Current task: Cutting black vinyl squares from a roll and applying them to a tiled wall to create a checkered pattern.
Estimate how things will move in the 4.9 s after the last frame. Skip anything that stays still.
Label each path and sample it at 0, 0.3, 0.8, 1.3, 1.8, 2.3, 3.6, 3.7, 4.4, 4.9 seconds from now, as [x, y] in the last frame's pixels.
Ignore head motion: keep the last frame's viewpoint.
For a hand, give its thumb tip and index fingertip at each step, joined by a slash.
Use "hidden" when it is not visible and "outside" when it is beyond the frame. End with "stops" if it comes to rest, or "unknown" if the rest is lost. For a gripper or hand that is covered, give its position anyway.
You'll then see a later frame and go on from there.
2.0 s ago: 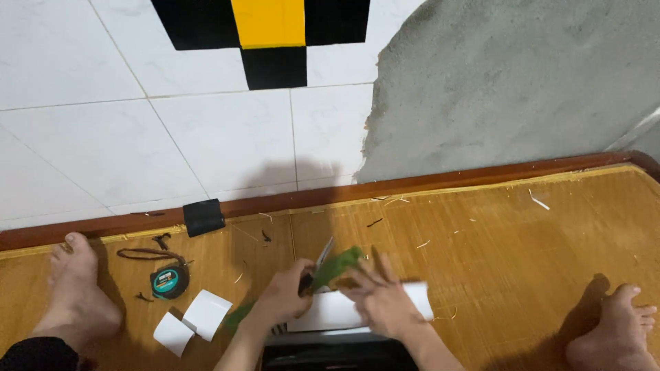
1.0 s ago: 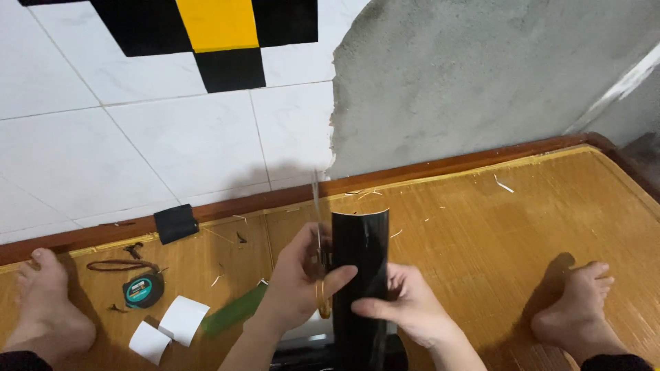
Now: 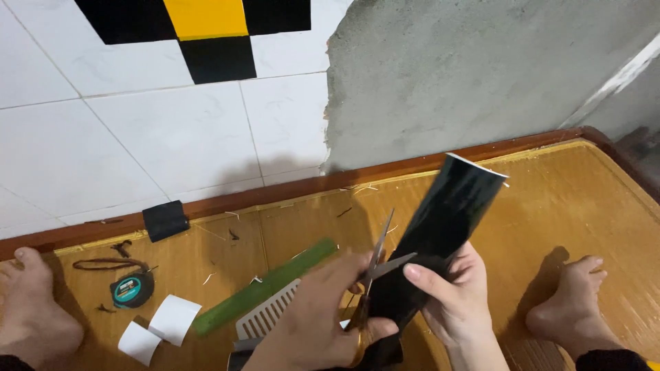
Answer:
gold-handled scissors: [368, 283] [379, 286] [369, 293] [364, 295] [365, 292] [363, 289] [280, 235] [279, 246] [284, 228] [308, 248]
black vinyl strip with white backing: [428, 253] [443, 250] [454, 252] [450, 249] [446, 253] [439, 254] [358, 269] [357, 245] [389, 246] [396, 259]
left hand: [395, 324]/[383, 261] [403, 325]/[391, 267] [384, 338]/[386, 268] [382, 336]/[382, 262] [381, 342]/[379, 260] [376, 340]/[368, 252] [321, 250]/[301, 235] [323, 248]/[298, 240] [339, 257]/[303, 221] [356, 277]/[329, 242]
right hand: [410, 271]/[428, 242] [420, 273]/[437, 252] [447, 262]/[456, 241] [435, 265]/[451, 240] [424, 268]/[446, 243] [413, 273]/[431, 257] [363, 298]/[382, 232] [360, 281]/[404, 214] [397, 261]/[412, 229] [380, 261]/[427, 236]

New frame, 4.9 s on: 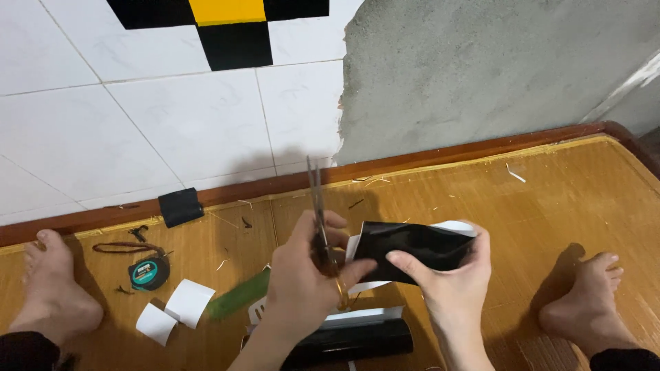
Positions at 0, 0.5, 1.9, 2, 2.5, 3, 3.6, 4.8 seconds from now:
gold-handled scissors: [323, 237] [314, 237] [318, 236] [321, 238] [324, 243] [317, 237] [305, 236] [330, 279]
black vinyl strip with white backing: [410, 250] [407, 260] [392, 281] [397, 286] [407, 279] [406, 276] [407, 280] [412, 277]
left hand: [370, 267]/[343, 232] [362, 265]/[338, 230] [363, 260]/[340, 243] [364, 260]/[342, 244] [364, 266]/[346, 246] [359, 253]/[343, 241] [353, 252]/[334, 230] [342, 326]/[340, 285]
right hand: [394, 252]/[442, 229] [416, 263]/[421, 241] [389, 260]/[384, 256] [393, 256]/[386, 262] [411, 246]/[401, 256] [417, 241]/[403, 241] [418, 249]/[408, 264] [408, 246]/[425, 276]

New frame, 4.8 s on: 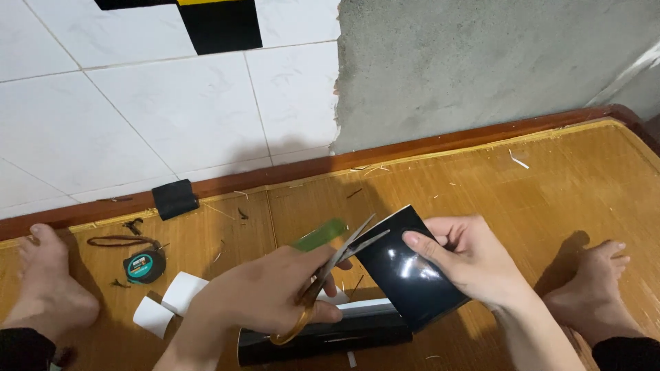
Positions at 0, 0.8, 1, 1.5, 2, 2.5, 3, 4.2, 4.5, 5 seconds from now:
gold-handled scissors: [326, 271] [324, 270] [326, 267] [321, 267] [312, 265] [301, 225] [329, 234] [349, 271] stops
black vinyl strip with white backing: [410, 268] [403, 272] [403, 269] [400, 268] [401, 263] [384, 229] [391, 279] [429, 257] [426, 259] [423, 260]
left hand: [339, 319]/[336, 277] [335, 319]/[331, 274] [332, 313]/[330, 274] [335, 307]/[352, 244] [320, 308]/[341, 246] [341, 232]/[323, 207] [353, 260]/[346, 227] [360, 318]/[340, 292] [359, 315]/[341, 291] [354, 318]/[344, 284]
right hand: [406, 236]/[424, 267] [398, 242]/[408, 269] [399, 239]/[413, 266] [397, 239]/[410, 264] [404, 234]/[399, 248] [370, 263]/[364, 241] [377, 252]/[374, 263] [417, 225]/[406, 225] [413, 228]/[402, 228] [411, 227]/[402, 230]

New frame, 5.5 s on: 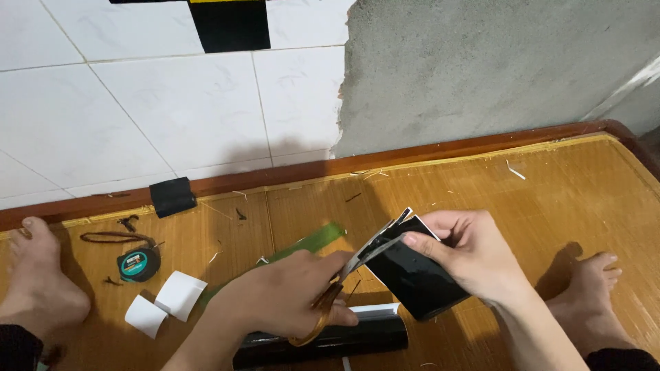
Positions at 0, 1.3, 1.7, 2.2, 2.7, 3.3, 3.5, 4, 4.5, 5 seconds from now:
gold-handled scissors: [342, 274] [343, 269] [344, 267] [346, 264] [348, 262] [351, 265] [351, 263] [353, 262] [340, 242] [315, 230]
black vinyl strip with white backing: [417, 268] [396, 273] [392, 273] [390, 274] [384, 272] [387, 276] [386, 278] [387, 283] [382, 279] [380, 268]
left hand: [352, 320]/[344, 284] [351, 312]/[358, 242] [356, 308]/[359, 236] [357, 305]/[353, 224] [352, 302]/[356, 230] [358, 305]/[361, 226] [359, 301]/[360, 224] [358, 300]/[360, 221] [349, 271]/[352, 232] [353, 245]/[340, 209]
right hand: [406, 236]/[396, 238] [391, 245]/[381, 247] [386, 244]/[377, 244] [386, 243]/[378, 246] [380, 248]/[370, 244] [379, 249]/[375, 256] [377, 249]/[376, 260] [376, 250]/[386, 269] [373, 246]/[366, 255] [396, 245]/[389, 235]

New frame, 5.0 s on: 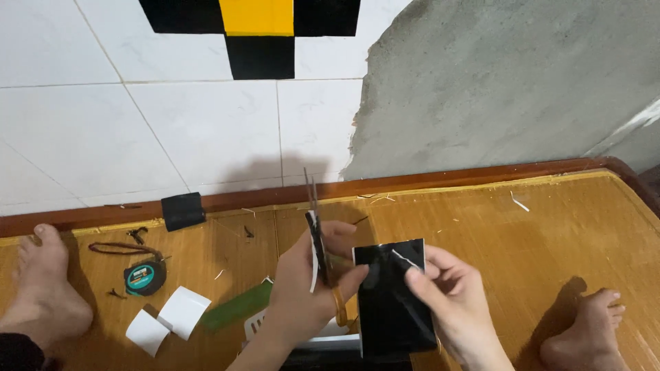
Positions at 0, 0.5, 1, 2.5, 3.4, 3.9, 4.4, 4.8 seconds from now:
gold-handled scissors: [324, 253] [350, 286] [365, 296] [293, 277] [239, 317] [212, 338] stops
black vinyl strip with white backing: [394, 297] [424, 284] [433, 277] [384, 260] [394, 301] [398, 321] [383, 224] [231, 114]
left hand: [365, 271]/[353, 234] [390, 303]/[382, 251] [402, 310]/[386, 260] [293, 290]/[288, 247] [24, 289]/[11, 269] [52, 341]/[69, 261] unknown
right hand: [407, 273]/[399, 262] [423, 267]/[426, 256] [431, 264]/[440, 263] [377, 277]/[372, 223] [457, 236]/[488, 171] [472, 265]/[469, 200] [379, 206]/[400, 200] [262, 132]/[274, 12]

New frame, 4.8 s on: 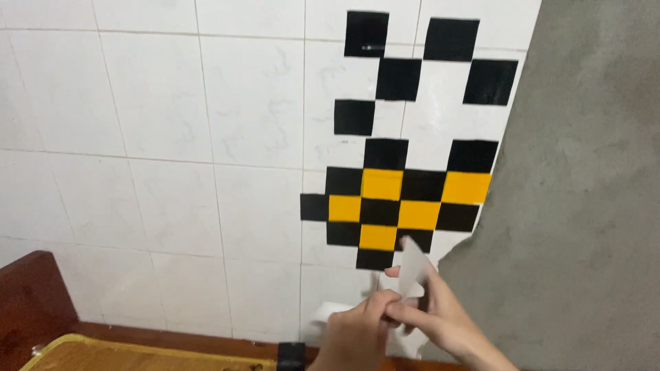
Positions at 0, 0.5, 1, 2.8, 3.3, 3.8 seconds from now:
black vinyl strip with white backing: [397, 294] [391, 192] [404, 118] [432, 326] [448, 340] outside
left hand: [393, 309]/[393, 292] [386, 200]/[399, 170] [403, 123]/[427, 99] unknown
right hand: [394, 299]/[399, 253] [436, 207]/[438, 200] [444, 133]/[441, 117] [477, 319]/[488, 310] [478, 325]/[478, 327] [522, 288]/[508, 269]

